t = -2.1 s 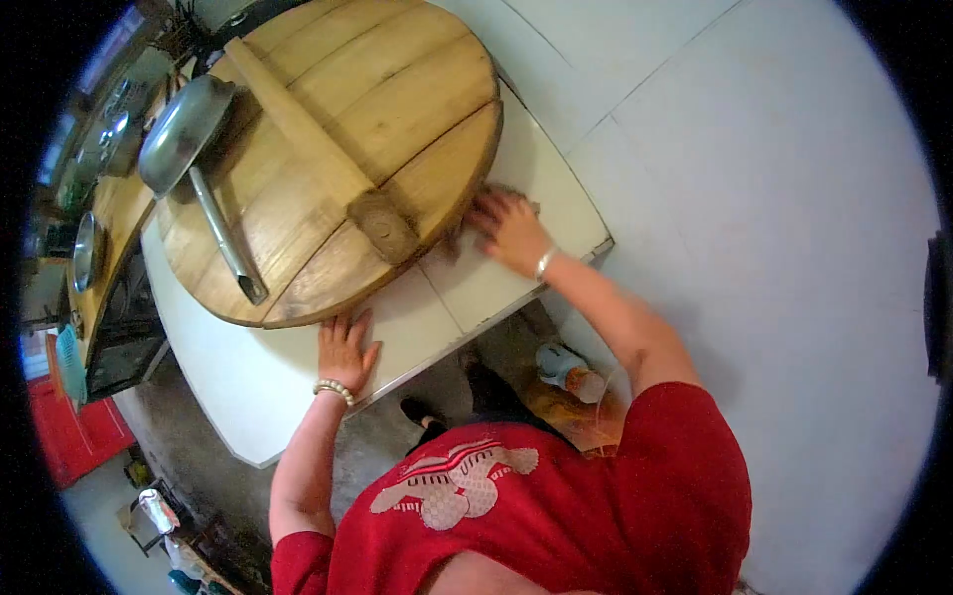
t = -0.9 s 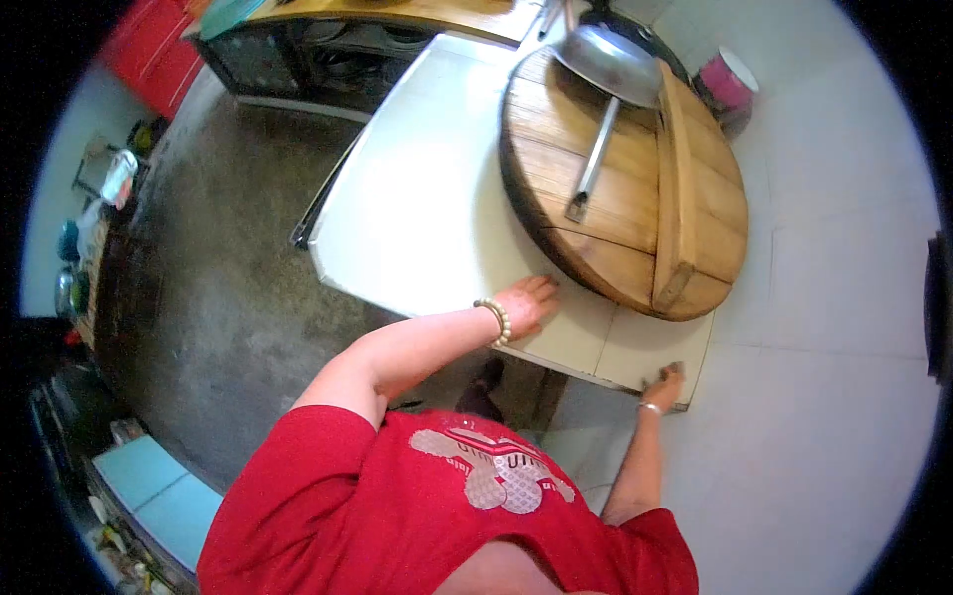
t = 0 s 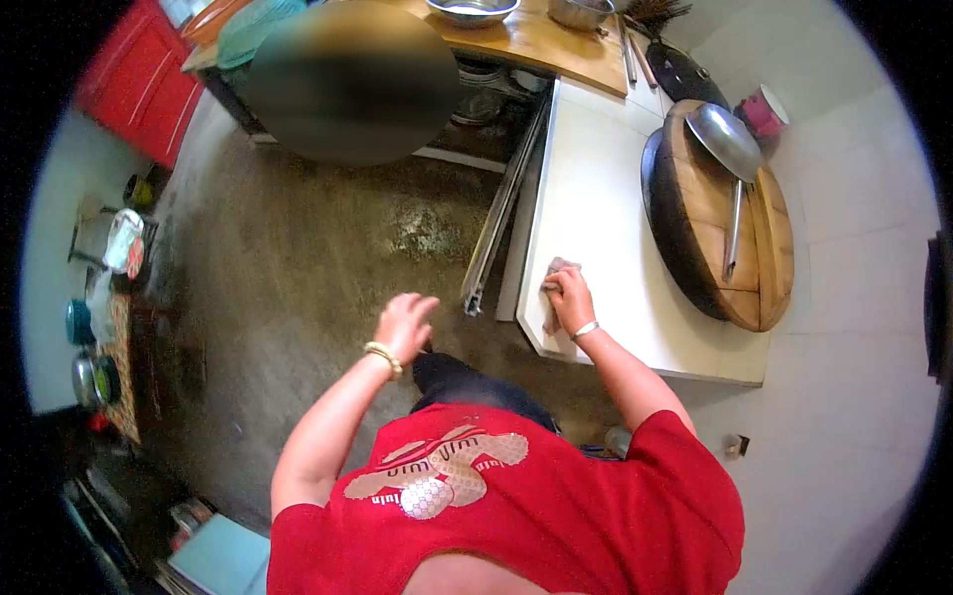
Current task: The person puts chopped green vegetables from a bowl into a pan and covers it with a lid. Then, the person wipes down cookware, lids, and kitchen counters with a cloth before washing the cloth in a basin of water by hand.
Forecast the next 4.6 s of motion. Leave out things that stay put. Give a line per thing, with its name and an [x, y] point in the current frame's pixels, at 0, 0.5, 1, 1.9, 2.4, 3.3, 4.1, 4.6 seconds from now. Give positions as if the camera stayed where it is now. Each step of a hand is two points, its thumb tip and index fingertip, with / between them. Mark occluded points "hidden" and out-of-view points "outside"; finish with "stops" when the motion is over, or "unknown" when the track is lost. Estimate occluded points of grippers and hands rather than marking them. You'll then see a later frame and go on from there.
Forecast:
small brown-grey wiping cloth: [557, 286] [551, 273] [543, 294] [621, 120] [598, 58] [740, 99] [748, 140] [750, 167]
dark metal-framed cabinet door: [500, 205] [499, 176] [452, 123] [448, 72] [499, 5] hidden hidden hidden
left hand: [428, 329]/[433, 302] [470, 321]/[473, 304] [368, 211]/[371, 208] [376, 90]/[378, 89] [589, 48]/[603, 44] [739, 99]/[742, 99] [742, 148]/[743, 148] [746, 171]/[747, 170]
right hand: [556, 291]/[554, 282] [548, 277]/[548, 268] [548, 275]/[551, 267] [604, 114]/[616, 110] [601, 67]/[605, 69] [693, 191]/[710, 206] [696, 198]/[704, 211] [695, 208]/[706, 218]

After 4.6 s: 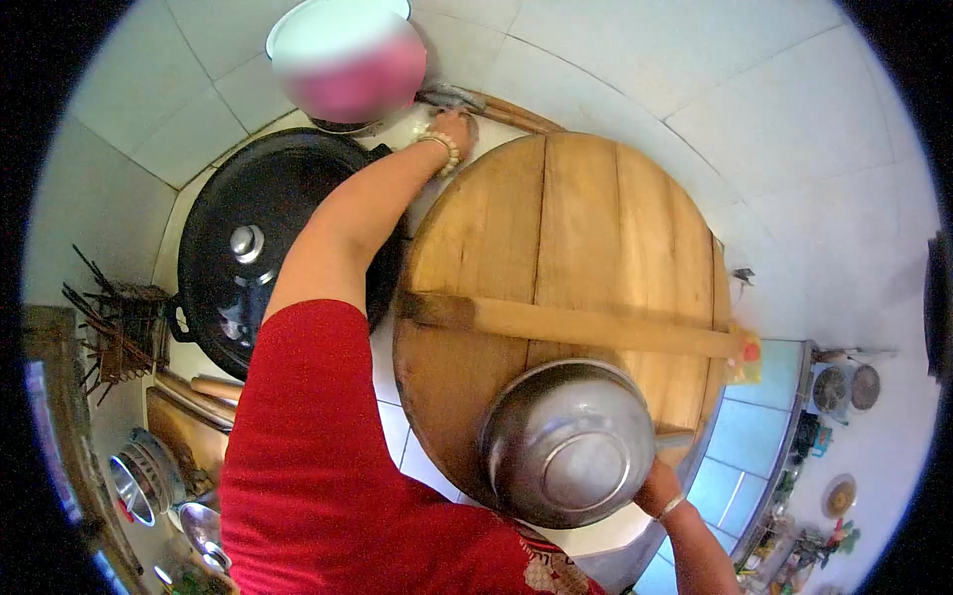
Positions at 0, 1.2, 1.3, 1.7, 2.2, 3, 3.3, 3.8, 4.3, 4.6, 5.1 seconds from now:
small brown-grey wiping cloth: [454, 119] [428, 113] [415, 108] [451, 107] [435, 105] [371, 138] [371, 132] [404, 125] [391, 123] [417, 141] [381, 126]
crumpled grey plastic wrap: [450, 98] [450, 98] [450, 98] [525, 118] [495, 122] [482, 122] stops
left hand: [465, 138]/[456, 126] [448, 134]/[436, 120] [440, 124]/[424, 102] [468, 129]/[468, 111] [440, 114]/[441, 103] [449, 175]/[418, 141] [456, 144]/[424, 126] [455, 146]/[425, 127] [441, 157]/[422, 128] [447, 175]/[435, 141] [436, 144]/[419, 131]

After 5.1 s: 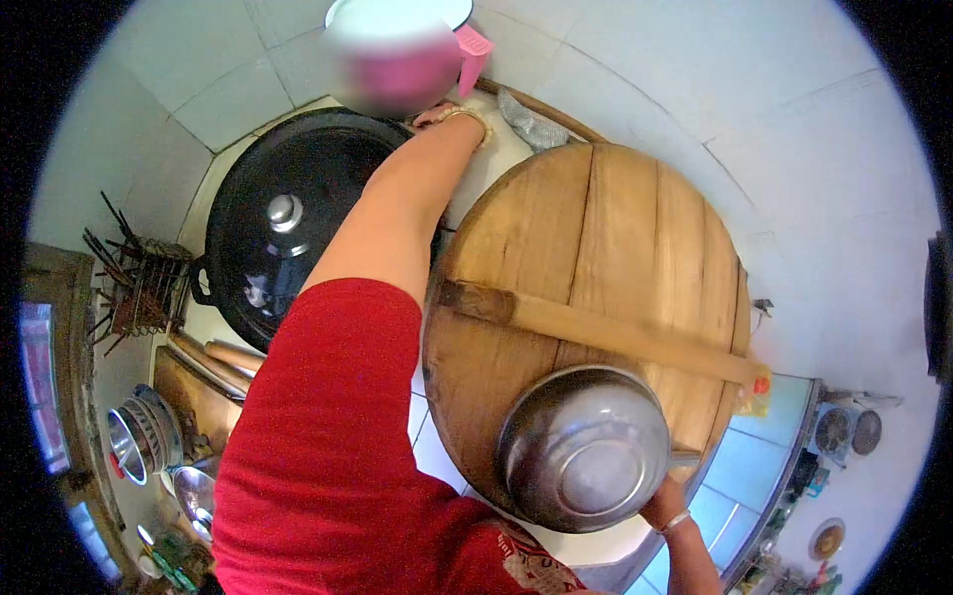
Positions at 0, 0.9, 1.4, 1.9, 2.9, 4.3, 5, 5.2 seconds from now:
small brown-grey wiping cloth: [429, 118] [471, 112] [490, 111] [512, 127] [475, 119] [534, 123] [456, 192] [443, 240]
crumpled grey plastic wrap: [532, 123] [532, 123] [532, 123] [547, 124] stops
left hand: [482, 141]/[465, 127] [466, 135]/[475, 116] [502, 146]/[505, 133] [521, 157]/[538, 140] [480, 125]/[491, 126] [537, 145]/[551, 130] [476, 236]/[491, 215] [458, 289]/[480, 266]
right hand: [633, 492]/[637, 471] [636, 494]/[638, 476] [635, 488]/[638, 477] [635, 491]/[636, 474] [625, 500]/[637, 470] [635, 490]/[641, 475] [619, 504]/[647, 491] [620, 501]/[648, 489]

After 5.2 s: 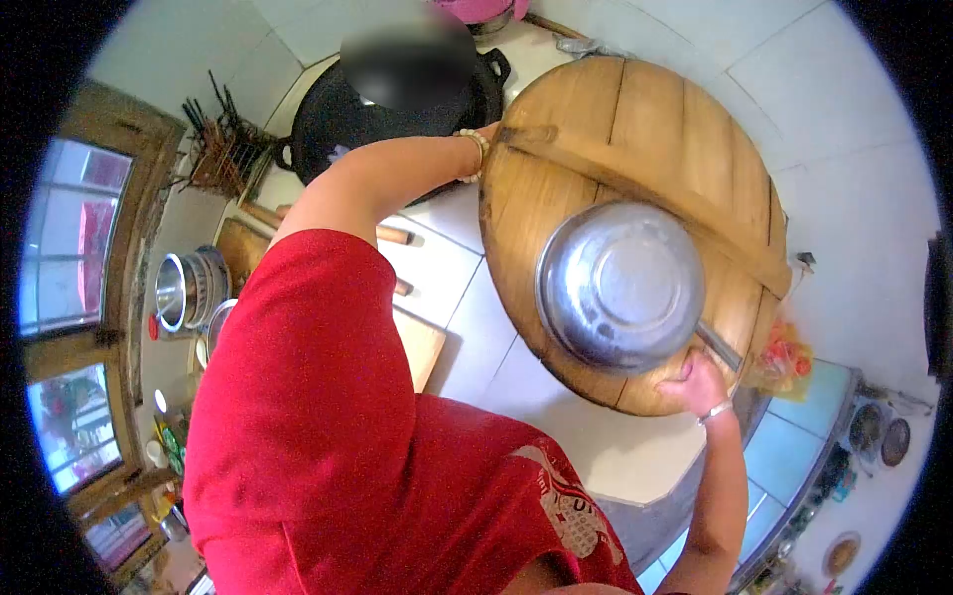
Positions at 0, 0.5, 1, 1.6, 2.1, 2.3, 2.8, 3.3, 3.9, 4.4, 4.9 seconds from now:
small brown-grey wiping cloth: [505, 128] [473, 215] [512, 353] [612, 542] [550, 444] [472, 312] [620, 500] [602, 520] [630, 559] [587, 559] outside
left hand: [516, 166]/[536, 152] [487, 247]/[495, 221] [535, 400]/[525, 366] [612, 542]/[621, 533] [538, 444]/[551, 428] [480, 305]/[479, 298] [598, 506]/[608, 500] [604, 507]/[610, 510] [636, 557]/[636, 552] [577, 561]/[579, 557] outside
right hand: [661, 388]/[690, 376] [660, 387]/[690, 377] [675, 427]/[694, 416] [651, 542]/[662, 537] [596, 549]/[597, 548] [592, 539]/[592, 538] [567, 563]/[568, 562] [486, 594]/[482, 592] outside/[448, 592] [416, 594]/[413, 590] outside

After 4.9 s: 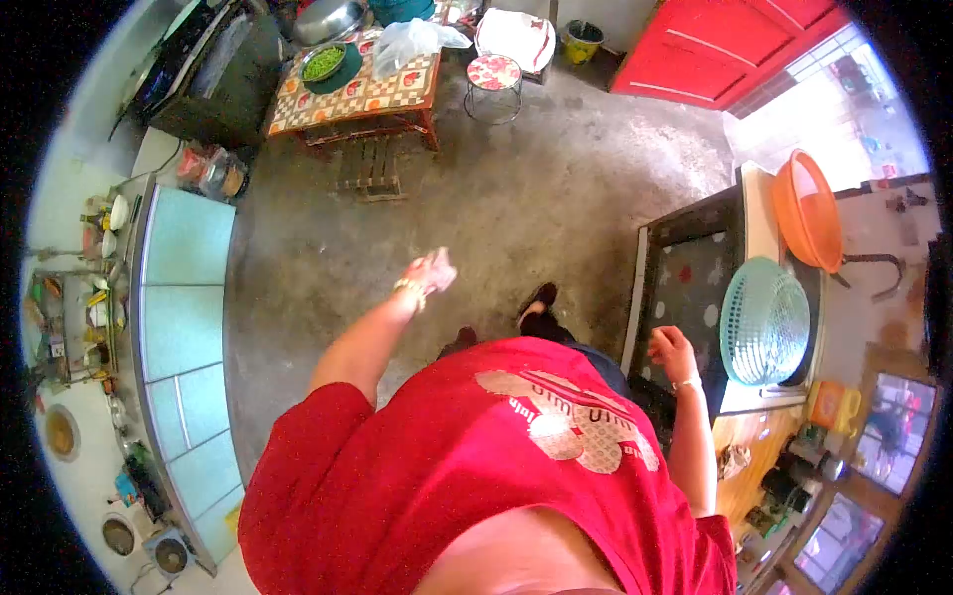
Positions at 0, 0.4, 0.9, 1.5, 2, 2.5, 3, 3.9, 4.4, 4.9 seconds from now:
small brown-grey wiping cloth: [442, 269] [634, 168] [815, 169] [803, 207] [814, 198] [803, 199] [807, 191] [813, 204] stops
left hand: [430, 253]/[438, 259] [624, 152]/[629, 159] [819, 152]/[817, 165] [794, 198]/[788, 203] [818, 194]/[820, 208] [809, 190]/[807, 199] [817, 200]/[816, 204] [814, 206]/[810, 208] [811, 200]/[807, 198] [814, 207]/[815, 214]
right hand: [657, 333]/[654, 332] [742, 217]/[735, 212] [821, 181]/[817, 182] [801, 207]/[801, 210] [819, 200]/[816, 205] [810, 204]/[806, 205] [820, 190]/[817, 193] [824, 200]/[822, 202] [821, 215]/[822, 225] [825, 199]/[820, 206]

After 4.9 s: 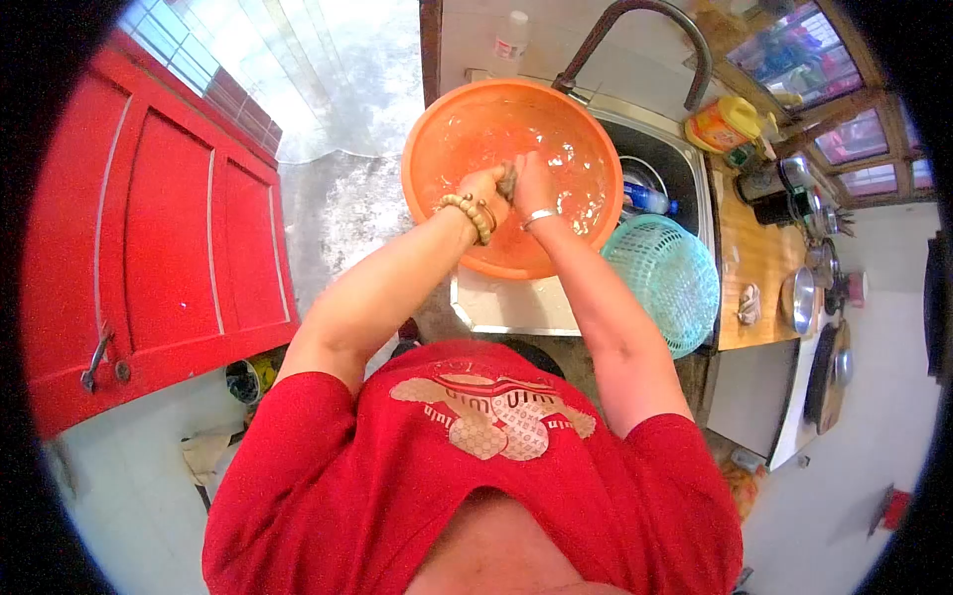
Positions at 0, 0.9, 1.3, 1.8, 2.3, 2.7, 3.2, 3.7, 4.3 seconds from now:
small brown-grey wiping cloth: [508, 183] [483, 171] [497, 189] [490, 188] [501, 176] [485, 179] [500, 168] [517, 150] [489, 145]
left hand: [503, 164]/[511, 156] [490, 181]/[488, 176] [504, 167]/[503, 168] [492, 173]/[492, 175] [492, 149]/[511, 151] [468, 136]/[513, 151] [474, 143]/[477, 147] [515, 157]/[529, 166] [507, 102]/[538, 146]
right hand: [506, 158]/[512, 165] [470, 168]/[479, 169] [503, 157]/[509, 166] [504, 197]/[513, 186] [509, 150]/[516, 158] [482, 161]/[483, 172] [528, 176]/[541, 181] [482, 140]/[493, 147] [500, 136]/[505, 147]

